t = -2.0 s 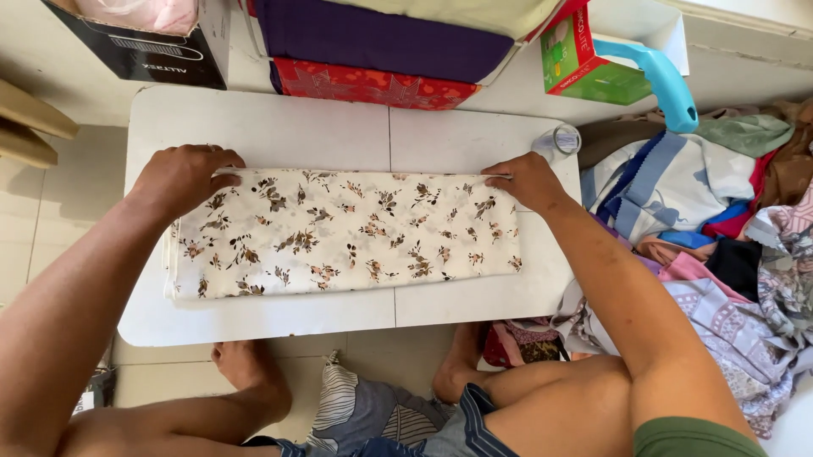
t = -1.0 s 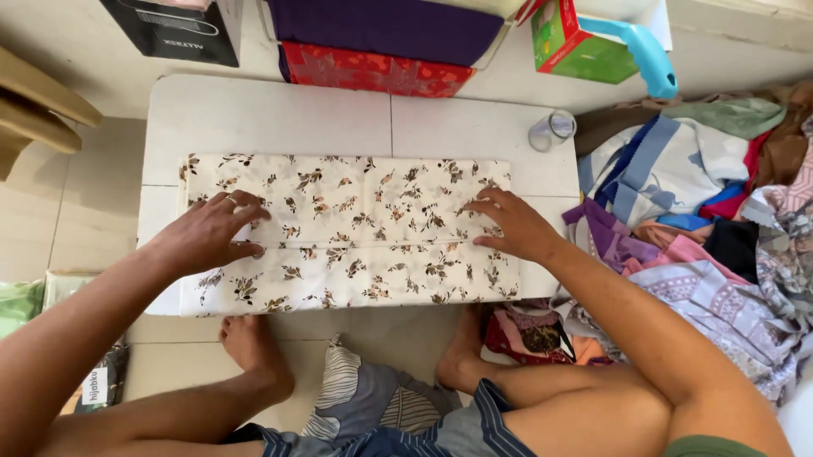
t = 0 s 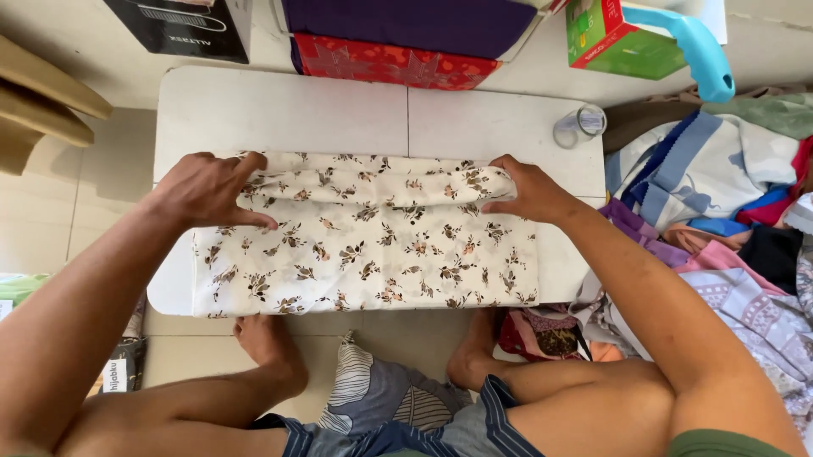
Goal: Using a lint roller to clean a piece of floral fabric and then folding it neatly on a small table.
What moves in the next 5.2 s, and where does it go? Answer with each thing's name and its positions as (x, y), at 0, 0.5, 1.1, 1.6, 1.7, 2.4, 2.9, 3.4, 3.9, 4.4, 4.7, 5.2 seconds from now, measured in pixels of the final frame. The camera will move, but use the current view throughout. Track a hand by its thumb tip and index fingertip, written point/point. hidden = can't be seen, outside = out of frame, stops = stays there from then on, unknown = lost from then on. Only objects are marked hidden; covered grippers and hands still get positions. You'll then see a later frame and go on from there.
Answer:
white floral fabric: (366, 235) (367, 211) (368, 194) (366, 219) (366, 221) (362, 223) (355, 226) (366, 225) (366, 227) (369, 211) (367, 209) (371, 204)
left hand: (275, 209)/(252, 168) (235, 148)/(233, 125) (235, 84)/(226, 84) (214, 194)/(227, 192) (212, 213)/(233, 211) (202, 232)/(217, 231) (189, 244)/(198, 244) (214, 245)/(203, 232) (228, 155)/(235, 140) (221, 115)/(229, 98) (274, 237)/(272, 214) (258, 296)/(279, 286)
right hand: (486, 210)/(493, 173) (511, 163)/(518, 137) (523, 97)/(520, 81) (528, 192)/(516, 184) (533, 202)/(516, 194) (531, 239)/(522, 236) (532, 241)/(528, 238) (521, 245)/(529, 231) (504, 160)/(493, 150) (508, 135)/(499, 110) (458, 229)/(472, 212) (462, 295)/(446, 284)

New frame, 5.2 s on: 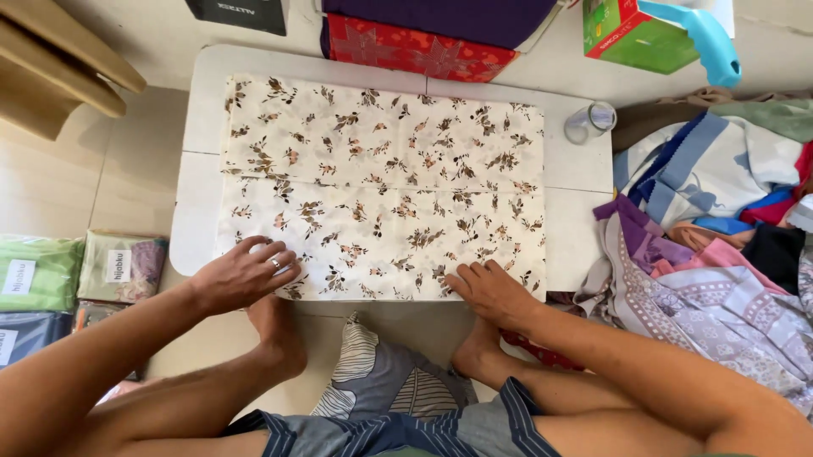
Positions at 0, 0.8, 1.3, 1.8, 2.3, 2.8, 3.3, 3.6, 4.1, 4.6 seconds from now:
white floral fabric: (384, 194) (388, 165) (379, 200) (381, 173) (379, 170) (382, 167) (387, 166) (379, 162) stops
blue-handled lint roller: (695, 25) (695, 25) (695, 25) (695, 25) (695, 25) (695, 25) (695, 25) (695, 25) (695, 25) (687, 5)
left hand: (268, 277)/(290, 268) (222, 195)/(231, 190) (195, 279)/(206, 274) (217, 125)/(211, 122) (229, 104)/(219, 120) (229, 98)/(225, 96) (231, 100)/(225, 83) (295, 159)/(281, 112) (276, 188)/(274, 124) (268, 194)/(272, 135)
right hand: (468, 289)/(454, 277) (544, 237)/(547, 225) (563, 295)/(556, 289) (563, 185)/(560, 177) (536, 160)/(543, 164) (532, 143)/(533, 144) (529, 144)/(533, 123) (472, 179)/(487, 132) (485, 210)/(487, 143) (629, 45)/(694, 15)

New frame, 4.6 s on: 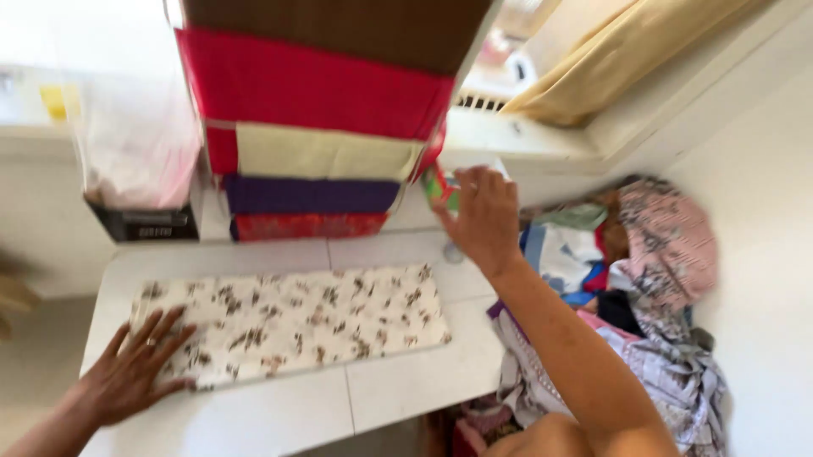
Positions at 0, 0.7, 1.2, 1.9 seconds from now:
blue-handled lint roller: (457, 182) (354, 270) (432, 309) (419, 321)
left hand: (188, 382)/(191, 324) (191, 384)/(190, 353) (156, 390)/(153, 373) (165, 381)/(160, 347)
right hand: (433, 208)/(455, 190) (392, 279)/(375, 260) (459, 315)/(437, 304) (456, 323)/(448, 315)

